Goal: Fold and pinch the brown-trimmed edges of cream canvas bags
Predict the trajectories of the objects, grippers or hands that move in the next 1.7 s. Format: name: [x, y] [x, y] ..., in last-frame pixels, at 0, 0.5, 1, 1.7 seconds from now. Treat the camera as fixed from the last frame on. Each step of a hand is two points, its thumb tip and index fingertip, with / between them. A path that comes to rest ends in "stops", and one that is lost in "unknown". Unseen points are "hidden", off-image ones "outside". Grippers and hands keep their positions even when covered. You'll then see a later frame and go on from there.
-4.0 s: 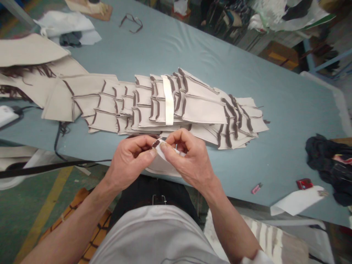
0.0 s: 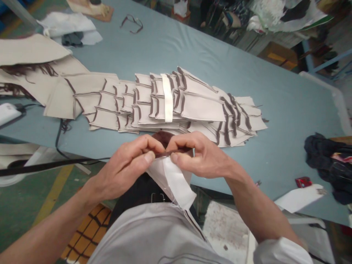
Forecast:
cream canvas bag with brown trim: [161, 172] [154, 178] [145, 182] [157, 199]
white fabric strip: [178, 183] [171, 188] [160, 201] [182, 214]
left hand: [156, 154]/[162, 156] [161, 159]/[152, 172] [163, 168]/[137, 178] [155, 186]/[156, 203]
right hand: [174, 159]/[179, 163] [167, 166]/[174, 170] [155, 165]/[175, 176] [167, 188]/[174, 188]

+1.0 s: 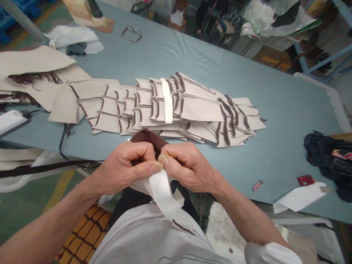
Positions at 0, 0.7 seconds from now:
cream canvas bag with brown trim: [149, 176] [160, 190]
white fabric strip: [163, 193] [184, 204]
left hand: [166, 162]/[141, 173] [159, 179]/[159, 195]
right hand: [158, 160]/[176, 170] [169, 178]/[176, 182]

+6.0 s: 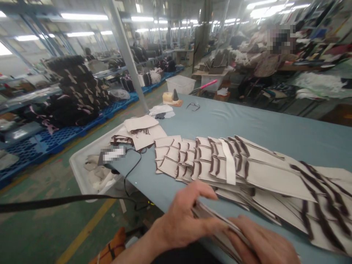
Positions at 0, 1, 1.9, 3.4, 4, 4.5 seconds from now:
cream canvas bag with brown trim: [219, 227] [239, 251] [235, 242] [224, 205] [292, 248] outside
left hand: [220, 222]/[209, 202] [240, 247]/[245, 259] [243, 233]/[237, 242] [192, 189]/[191, 200] outside [281, 219]/[276, 196]
right hand: [234, 226]/[228, 225] [247, 263]/outside [244, 241]/[246, 244] [261, 193]/[253, 194] [285, 189]/[273, 175] [297, 209]/[272, 199]

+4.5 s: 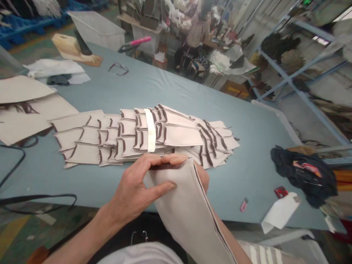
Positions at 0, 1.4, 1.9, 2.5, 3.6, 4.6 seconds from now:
cream canvas bag with brown trim: [184, 209] [145, 225] [139, 225] [138, 216] [115, 195] [125, 175]
left hand: [170, 180]/[167, 162] [137, 206]/[134, 219] [133, 205]/[129, 215] [132, 197]/[127, 210] [118, 186]/[109, 203] [119, 162]/[113, 179]
right hand: [179, 167]/[166, 165] [132, 219]/[142, 200] [130, 208]/[138, 201] [128, 196]/[133, 192] [119, 194]/[125, 204] [147, 116]/[150, 119]

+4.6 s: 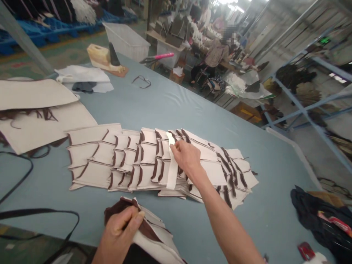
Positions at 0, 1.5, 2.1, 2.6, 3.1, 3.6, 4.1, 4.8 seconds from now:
cream canvas bag with brown trim: [147, 231] [158, 239] [165, 262] [171, 258] [157, 236] [177, 253] [181, 261] outside
glossy white strip: [173, 161] [196, 163] [214, 200] [226, 209] [194, 186] [170, 196] [179, 221] [179, 237]
left hand: [142, 211]/[132, 234] [148, 208]/[141, 206] [161, 227]/[154, 218] [176, 224]/[171, 221] [188, 218]/[180, 204] [188, 211]/[182, 214] [182, 204]/[177, 206] [182, 222]/[175, 218]
right hand: [173, 145]/[175, 148] [203, 160]/[197, 165] [233, 200]/[224, 203] [240, 213]/[230, 216] [208, 206]/[199, 212] [205, 206]/[192, 200] [212, 234]/[196, 252] outside

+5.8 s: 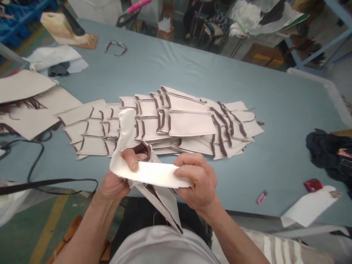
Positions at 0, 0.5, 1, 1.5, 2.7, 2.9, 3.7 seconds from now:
cream canvas bag with brown trim: [157, 194] [156, 195] [152, 203] [149, 206] [144, 254] [150, 258] [165, 216]
glossy white strip: [144, 172] [136, 169] [139, 166] [161, 172] [154, 206] [158, 209] [181, 214]
left hand: [134, 165]/[133, 172] [128, 161]/[126, 167] [141, 164]/[143, 166] [149, 178]/[161, 180] [153, 229]/[152, 225] [158, 228]/[154, 227] [184, 222]/[178, 229]
right hand: [177, 170]/[172, 177] [173, 170]/[165, 161] [144, 180]/[163, 184] [157, 158]/[164, 158] [154, 195]/[159, 189] [159, 198]/[163, 192] [185, 206]/[181, 209]

